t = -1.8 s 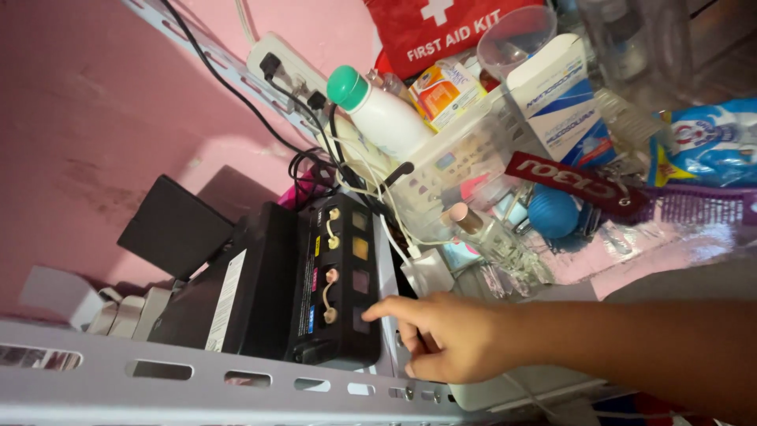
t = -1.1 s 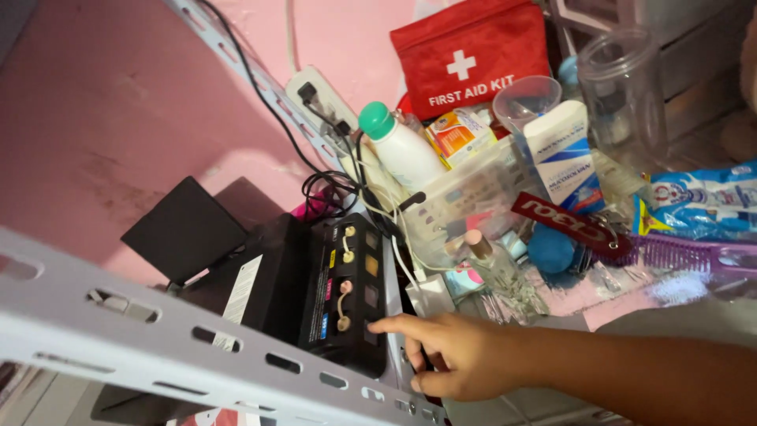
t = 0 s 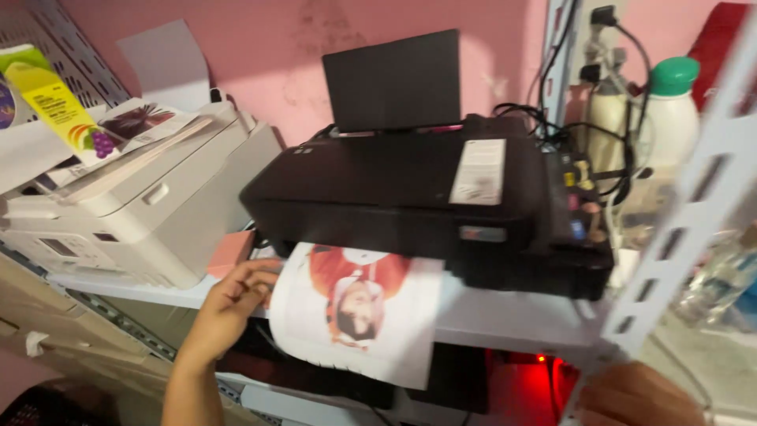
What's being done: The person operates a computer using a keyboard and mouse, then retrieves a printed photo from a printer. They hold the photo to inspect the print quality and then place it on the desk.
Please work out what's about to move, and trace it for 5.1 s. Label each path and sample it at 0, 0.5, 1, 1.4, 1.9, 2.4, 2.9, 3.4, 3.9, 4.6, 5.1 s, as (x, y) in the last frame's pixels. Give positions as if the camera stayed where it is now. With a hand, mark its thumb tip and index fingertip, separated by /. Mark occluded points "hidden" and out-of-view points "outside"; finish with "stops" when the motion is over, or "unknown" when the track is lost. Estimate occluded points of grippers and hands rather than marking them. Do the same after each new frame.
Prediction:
printed portrait photo sheet: (357, 310) (395, 316) (400, 316) (404, 312) (405, 312) (406, 311) (406, 311) (406, 307) (407, 307) (407, 310) (395, 313)
left hand: (266, 290)/(278, 266) (291, 289)/(307, 262) (285, 290)/(304, 262) (291, 288)/(308, 261) (290, 286)/(304, 264) (291, 286)/(306, 263) (293, 285)/(309, 261) (293, 287)/(308, 262) (291, 287)/(306, 263) (295, 296)/(311, 264) (300, 288)/(319, 262)
right hand: (575, 408)/(587, 415) (452, 311)/(450, 281) (460, 321)/(449, 278) (455, 313)/(455, 284) (457, 313)/(459, 284) (461, 308)/(463, 283) (457, 305)/(461, 281) (458, 305)/(464, 281) (462, 306)/(467, 280) (463, 310)/(469, 278) (449, 303)/(439, 280)

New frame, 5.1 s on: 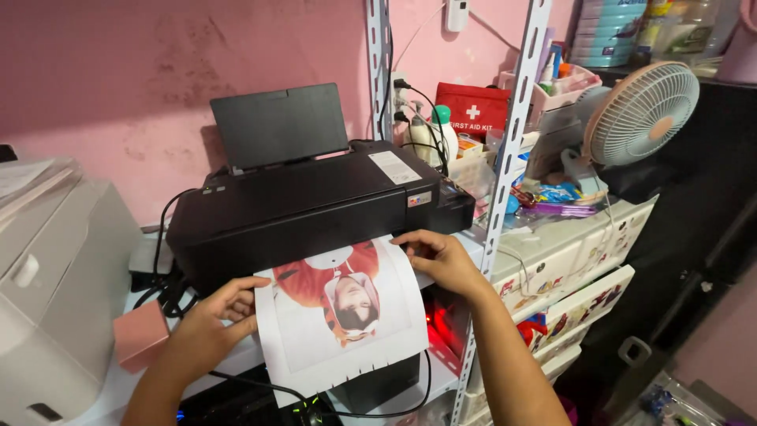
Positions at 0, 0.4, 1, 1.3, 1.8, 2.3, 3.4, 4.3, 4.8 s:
left hand: (259, 321)/(269, 288) (261, 320)/(270, 284) (259, 322)/(271, 286) (261, 322)/(274, 286) (266, 325)/(275, 284) (260, 314)/(261, 307) (261, 321)/(270, 289) stops

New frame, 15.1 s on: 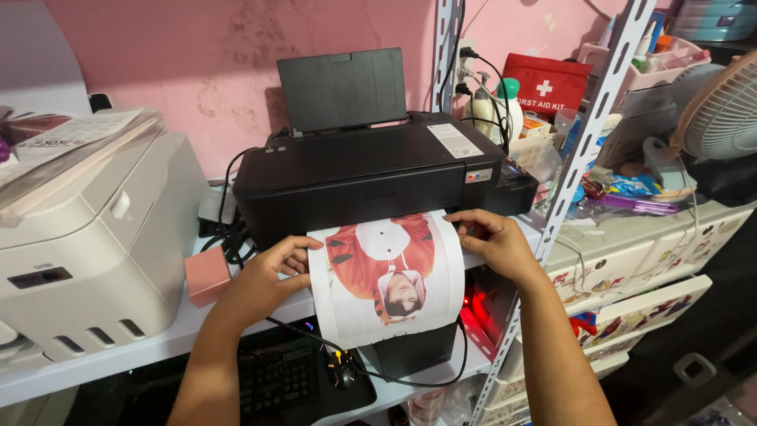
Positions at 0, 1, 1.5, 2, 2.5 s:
left hand: (311, 282)/(316, 247) (315, 281)/(318, 251) (315, 280)/(318, 252) (318, 282)/(319, 261) (320, 283)/(312, 272)

